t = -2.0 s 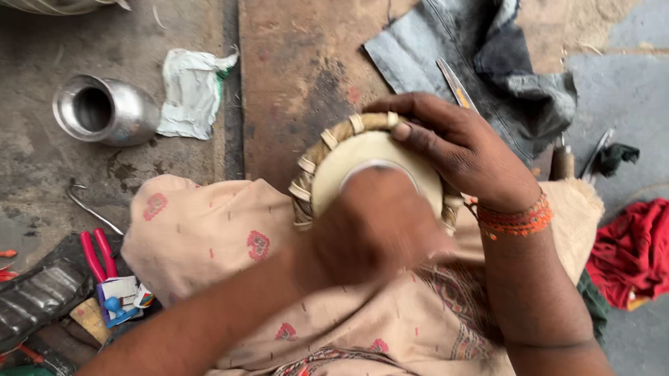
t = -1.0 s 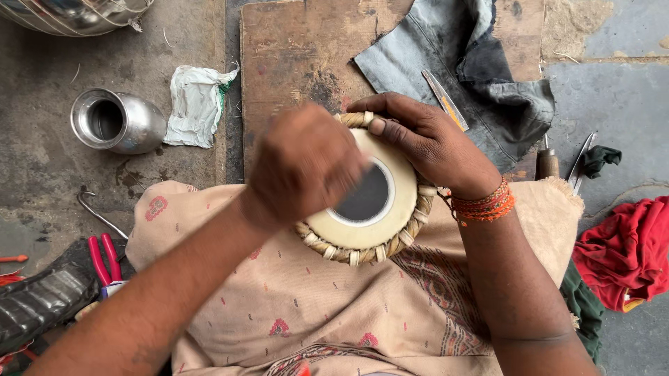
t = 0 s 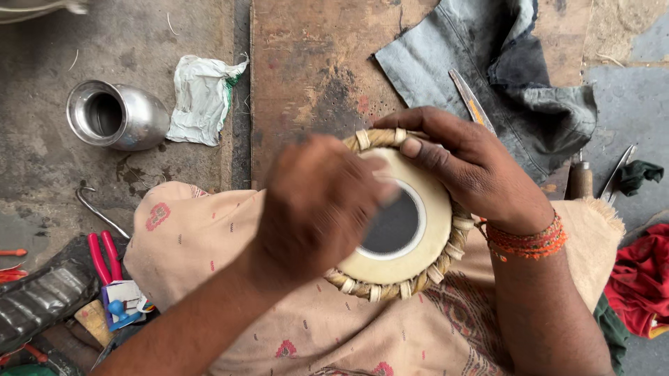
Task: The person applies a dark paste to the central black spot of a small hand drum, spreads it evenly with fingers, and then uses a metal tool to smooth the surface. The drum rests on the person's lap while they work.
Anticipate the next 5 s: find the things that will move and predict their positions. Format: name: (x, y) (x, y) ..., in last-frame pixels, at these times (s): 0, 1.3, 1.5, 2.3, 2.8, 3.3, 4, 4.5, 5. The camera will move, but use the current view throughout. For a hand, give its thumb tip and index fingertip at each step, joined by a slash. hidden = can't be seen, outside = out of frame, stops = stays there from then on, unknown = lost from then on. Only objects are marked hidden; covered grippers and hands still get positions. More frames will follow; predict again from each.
small hand drum with braided rim: (389, 214) (377, 191) (372, 191) (367, 189) (375, 196) (375, 197) (375, 197) (378, 186) (381, 190)
left hand: (385, 198)/(379, 190) (424, 205)/(401, 205) (451, 162)/(425, 162) (459, 226)/(438, 222) (434, 180)/(415, 181) (435, 173)/(405, 171) (446, 195)/(419, 192) (434, 159)/(405, 167) (462, 166)/(439, 157)
right hand: (405, 141)/(383, 126) (397, 120)/(376, 107) (410, 122)/(381, 102) (414, 116)/(379, 110) (419, 122)/(393, 94) (418, 120)/(383, 117) (412, 120)/(381, 115) (420, 113)/(386, 113) (424, 115)/(391, 95)

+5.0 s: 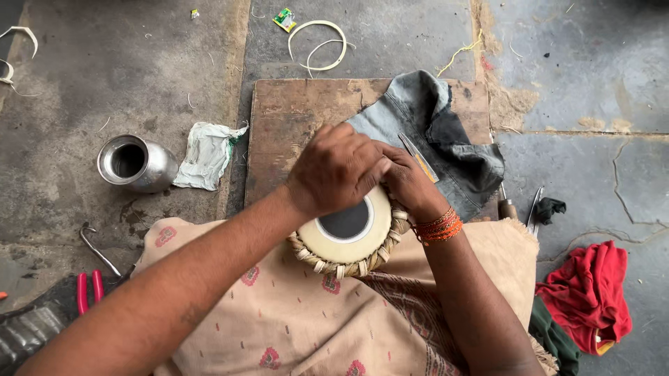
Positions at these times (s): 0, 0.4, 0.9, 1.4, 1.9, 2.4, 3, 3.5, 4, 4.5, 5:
left hand: (394, 188)/(379, 183) (406, 191)/(388, 191) (386, 197)/(373, 198) (399, 193)/(383, 192) (395, 185)/(390, 180) (363, 183)/(368, 186) (346, 226)/(344, 222) (341, 200)/(336, 191) (371, 207)/(364, 211) (348, 184)/(349, 182) (341, 199)/(345, 194)
right hand: (371, 159)/(349, 147) (380, 157)/(358, 143) (372, 177)/(360, 141) (368, 158)/(347, 159) (373, 155)/(349, 144) (363, 158)/(342, 161) (356, 165)/(335, 160) (365, 168)/(363, 152) (352, 159)/(332, 149) (359, 161)/(345, 151) (358, 162)/(345, 154)

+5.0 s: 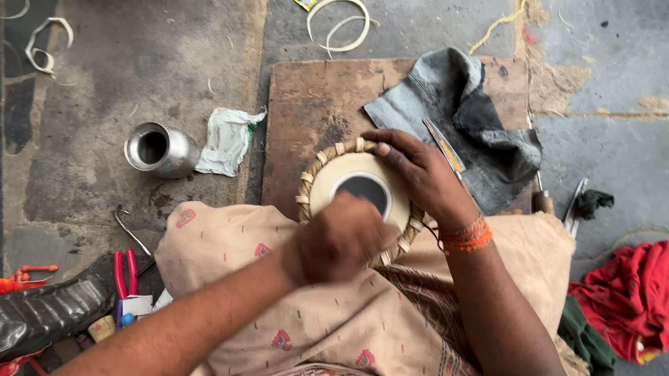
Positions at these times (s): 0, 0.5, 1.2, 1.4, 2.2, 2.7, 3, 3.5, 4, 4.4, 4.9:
left hand: (360, 189)/(364, 184) (387, 174)/(380, 180) (375, 163)/(373, 167) (386, 178)/(389, 179) (405, 171)/(401, 172) (415, 180)/(407, 181) (364, 177)/(356, 178) (359, 179)/(349, 184) (363, 195)/(357, 196) (388, 177)/(382, 175) (410, 199)/(405, 192)
right hand: (379, 150)/(366, 141) (389, 140)/(366, 138) (388, 148)/(369, 145) (392, 146)/(374, 130) (389, 133)/(370, 139) (389, 136)/(369, 138) (387, 132)/(366, 137) (385, 131)/(364, 137) (384, 137)/(365, 140) (385, 136)/(366, 141) (388, 142)/(373, 146)

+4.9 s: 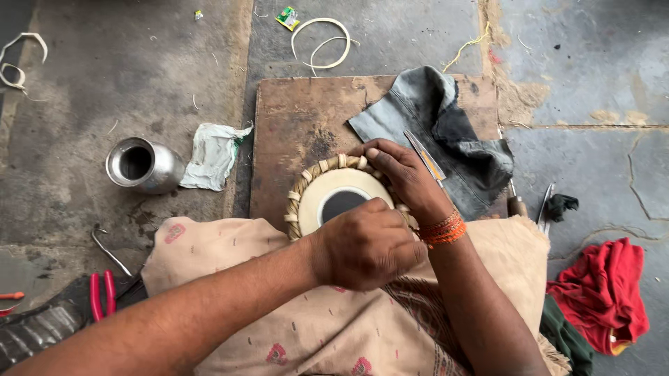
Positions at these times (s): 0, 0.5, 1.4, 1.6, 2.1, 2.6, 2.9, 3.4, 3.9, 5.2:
small hand drum with braided rim: (345, 211) (346, 213) (355, 215) (348, 211) (348, 211) (350, 208) (366, 206) (365, 208) stops
smooth black polishing stone: hidden hidden (281, 145) (272, 144) (416, 301) (366, 238) (357, 238) (387, 177) hidden hidden
left hand: (398, 210)/(393, 203) (398, 184)/(393, 175) (278, 110)/(286, 122) (261, 102)/(273, 114) (354, 286)/(335, 218) (327, 198)/(314, 155) (364, 149)/(376, 151) (363, 151)/(372, 152) (378, 150)/(372, 158) (377, 148)/(364, 162)
right hand: (374, 156)/(359, 160) (378, 154)/(363, 156) (385, 278)/(399, 201) (338, 302)/(347, 221) (408, 319)/(405, 275) (350, 217)/(365, 203) (340, 214)/(347, 202) (356, 199)/(351, 186) (346, 243)/(348, 233) (341, 244)/(338, 233)

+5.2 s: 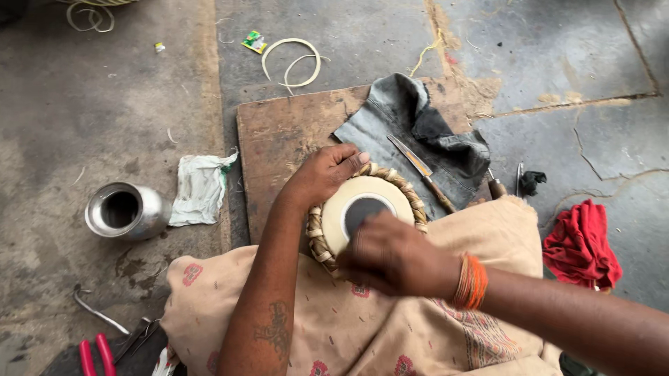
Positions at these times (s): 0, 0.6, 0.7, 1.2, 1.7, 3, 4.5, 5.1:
smooth black polishing stone: hidden hidden (373, 282) (389, 184) (372, 266) (376, 272) (393, 183) hidden
left hand: (367, 158)/(354, 173) (367, 154)/(357, 169) (368, 156)/(356, 170) (369, 153)/(354, 169) (365, 154)/(357, 166) (364, 151)/(359, 164) (365, 147)/(355, 163) (365, 147)/(358, 158)
right hand: (354, 254)/(350, 244) (363, 231)/(361, 219) (356, 258)/(357, 248) (363, 211)/(364, 202) (359, 244)/(359, 234) (359, 242)/(365, 234) (368, 211)/(368, 199) (360, 226)/(363, 215)

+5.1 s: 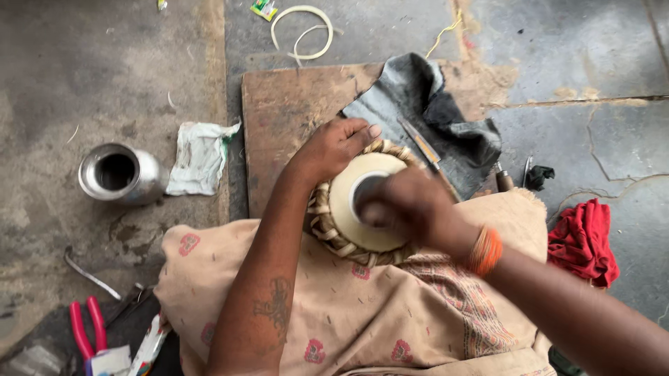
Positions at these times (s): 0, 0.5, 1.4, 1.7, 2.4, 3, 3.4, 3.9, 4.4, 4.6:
right hand: (367, 211)/(371, 199) (376, 201)/(370, 188) (373, 183)/(380, 176) (369, 188)/(375, 182) (363, 189)/(371, 176) (361, 223)/(370, 217) (369, 182)/(378, 172) (362, 229)/(368, 221) (373, 185)/(376, 178) (372, 223)/(373, 211)

